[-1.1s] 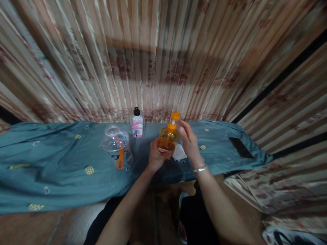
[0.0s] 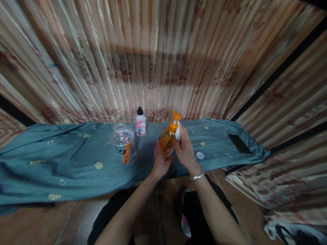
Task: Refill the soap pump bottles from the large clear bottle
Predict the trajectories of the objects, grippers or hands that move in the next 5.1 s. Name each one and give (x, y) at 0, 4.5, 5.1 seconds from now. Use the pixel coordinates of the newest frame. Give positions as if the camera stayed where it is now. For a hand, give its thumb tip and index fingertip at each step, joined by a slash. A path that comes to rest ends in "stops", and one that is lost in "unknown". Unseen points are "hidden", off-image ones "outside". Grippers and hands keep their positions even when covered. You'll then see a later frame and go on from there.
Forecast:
orange soap pump bottle: (168, 137) (172, 137) (161, 130)
white tissue: (178, 133) (181, 150) (168, 159)
left hand: (173, 157)/(161, 141) (175, 146)/(165, 137) (166, 136)/(155, 130)
right hand: (175, 141)/(177, 124) (174, 138)/(173, 143) (166, 147)/(159, 155)

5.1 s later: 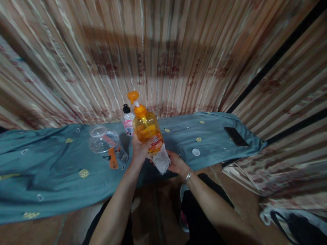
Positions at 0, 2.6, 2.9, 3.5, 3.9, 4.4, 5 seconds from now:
orange soap pump bottle: (148, 131) (179, 113) (179, 117) stops
small clear bottle with pink label: (129, 124) (129, 124) (129, 124) (129, 124) (129, 126) (139, 142) (145, 157)
black bottle cap: (126, 109) (126, 109) (126, 109) (126, 109) (126, 110) (140, 124) (147, 137)
right hand: (159, 147)/(152, 155) (175, 125)/(176, 118) (174, 125)/(179, 115) (164, 134)/(172, 125) (128, 126)/(135, 108) (136, 137)/(147, 127) (144, 138)/(146, 140)

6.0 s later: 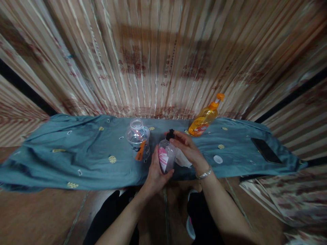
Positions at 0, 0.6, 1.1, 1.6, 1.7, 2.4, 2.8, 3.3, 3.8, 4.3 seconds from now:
black bottle cap: (171, 135) (172, 134) (173, 134) (174, 134) (174, 134) (178, 135) (179, 135) (177, 135) (183, 132) (208, 150)
right hand: (167, 139)/(168, 136) (166, 139)/(171, 135) (167, 138)/(172, 135) (168, 139)/(172, 136) (170, 139)/(172, 138) (177, 139)/(172, 134) (172, 142)/(174, 138) (173, 141)/(174, 138) (181, 135)/(178, 130) (206, 150)/(206, 148)

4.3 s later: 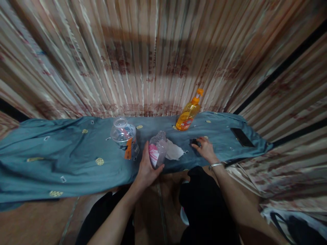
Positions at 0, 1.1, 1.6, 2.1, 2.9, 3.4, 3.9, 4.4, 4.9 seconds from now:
small clear bottle with pink label: (157, 150) (176, 129) (176, 136) (175, 136) (176, 135) (175, 135) (175, 134) (173, 135) (168, 134)
large clear bottle with orange label: (125, 138) (125, 138) (125, 139) (136, 137) (140, 138) (138, 137) (136, 143) (133, 141) (128, 140)
left hand: (162, 164)/(147, 141) (142, 162)/(113, 145) (138, 154)/(120, 144) (143, 156)/(130, 147) (138, 158)/(133, 147) (126, 148)/(129, 144) (119, 149)/(124, 148) (115, 149)/(118, 145) (110, 150)/(111, 146)
right hand: (193, 143)/(193, 141) (169, 133)/(174, 131) (171, 141)/(175, 135) stops

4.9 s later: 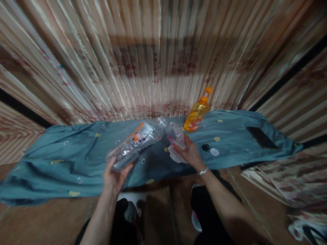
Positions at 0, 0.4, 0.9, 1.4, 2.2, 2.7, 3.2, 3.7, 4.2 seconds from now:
large clear bottle with orange label: (136, 144) (134, 142) (136, 141) (138, 142) (136, 143) (131, 143) (128, 142) (133, 142) (135, 143)
left hand: (119, 154)/(120, 149) (117, 153)/(120, 146) (117, 153)/(121, 147) (122, 153)/(125, 146) (121, 152)/(120, 147) (112, 149)/(113, 144) (109, 147)/(111, 146) (114, 146)/(115, 146) (120, 156)/(113, 142)

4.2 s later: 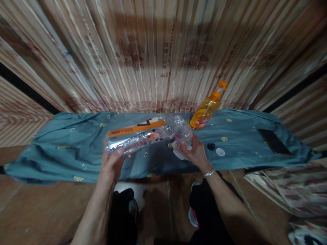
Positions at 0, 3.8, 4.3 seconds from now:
large clear bottle with orange label: (139, 135) (144, 140) (143, 140)
left hand: (123, 147)/(117, 133) (130, 157)/(105, 132) (133, 157)/(104, 131)

